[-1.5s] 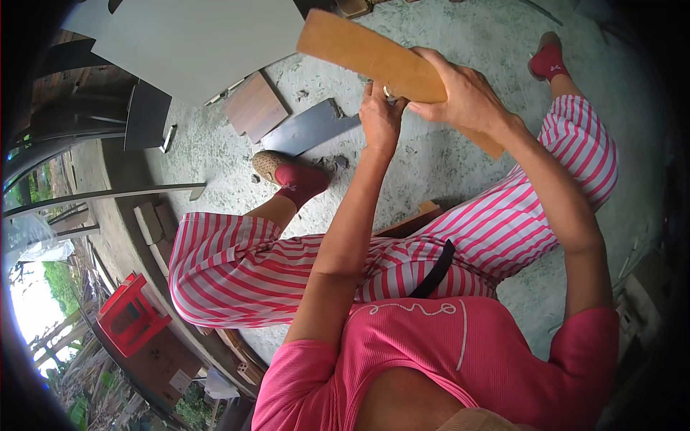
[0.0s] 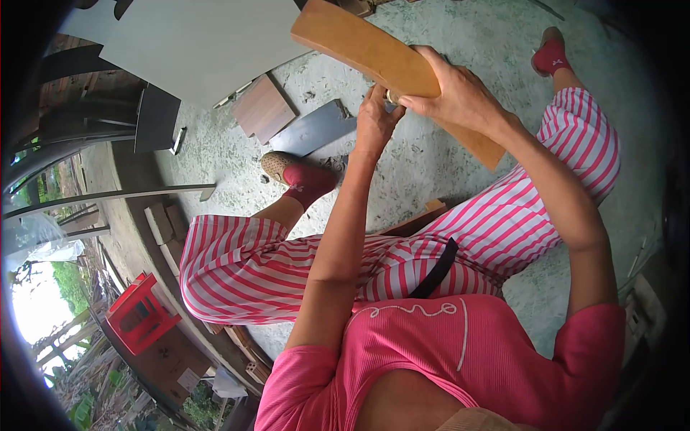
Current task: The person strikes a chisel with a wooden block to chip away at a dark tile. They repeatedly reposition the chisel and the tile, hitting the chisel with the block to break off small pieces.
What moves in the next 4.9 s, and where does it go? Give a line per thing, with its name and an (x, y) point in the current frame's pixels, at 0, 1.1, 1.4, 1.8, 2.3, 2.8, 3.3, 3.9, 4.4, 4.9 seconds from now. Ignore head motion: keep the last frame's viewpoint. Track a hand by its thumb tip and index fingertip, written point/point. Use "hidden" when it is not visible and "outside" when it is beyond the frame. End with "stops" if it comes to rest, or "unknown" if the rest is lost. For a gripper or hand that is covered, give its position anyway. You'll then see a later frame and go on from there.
long orange-brown wooden block: (399, 70) (415, 47) (415, 50) (408, 56) (413, 56) (414, 63) (415, 65) (413, 67) (401, 65) (382, 81)
wooden-handled chisel: (391, 98) (382, 126) (346, 109) (347, 129) (355, 107) (364, 105) (367, 106) (367, 105) (377, 100) (376, 100)
left hand: (404, 104)/(392, 83) (395, 131)/(382, 115) (344, 101)/(336, 104) (334, 127)/(334, 131) (367, 102)/(352, 96) (377, 102)/(363, 94) (382, 103)/(369, 94) (384, 103)/(367, 93) (397, 104)/(383, 90) (391, 104)/(382, 97)
right hand: (406, 102)/(412, 56) (410, 78)/(427, 33) (408, 80)/(427, 35) (402, 85)/(419, 44) (405, 87)/(422, 48) (410, 95)/(421, 50) (409, 97)/(422, 51) (406, 99)/(421, 56) (404, 104)/(408, 45) (405, 117)/(396, 48)

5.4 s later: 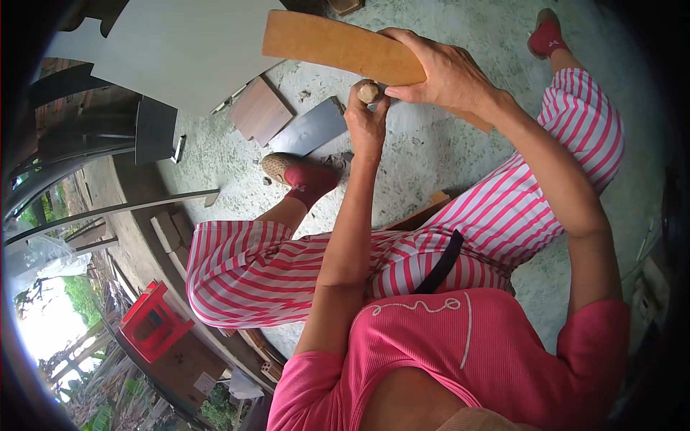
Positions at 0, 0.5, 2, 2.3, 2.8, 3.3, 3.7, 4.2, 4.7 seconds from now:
long orange-brown wooden block: (379, 59) (384, 70) (385, 74) (386, 74) (388, 77) (389, 76) (369, 70) (382, 63) (386, 83)
right hand: (393, 92)/(386, 37) (396, 98)/(386, 46) (396, 105)/(386, 50) (397, 106)/(386, 50) (401, 106)/(387, 54) (399, 105)/(386, 53) (388, 107)/(382, 38) (393, 94)/(385, 38) (391, 112)/(383, 62)

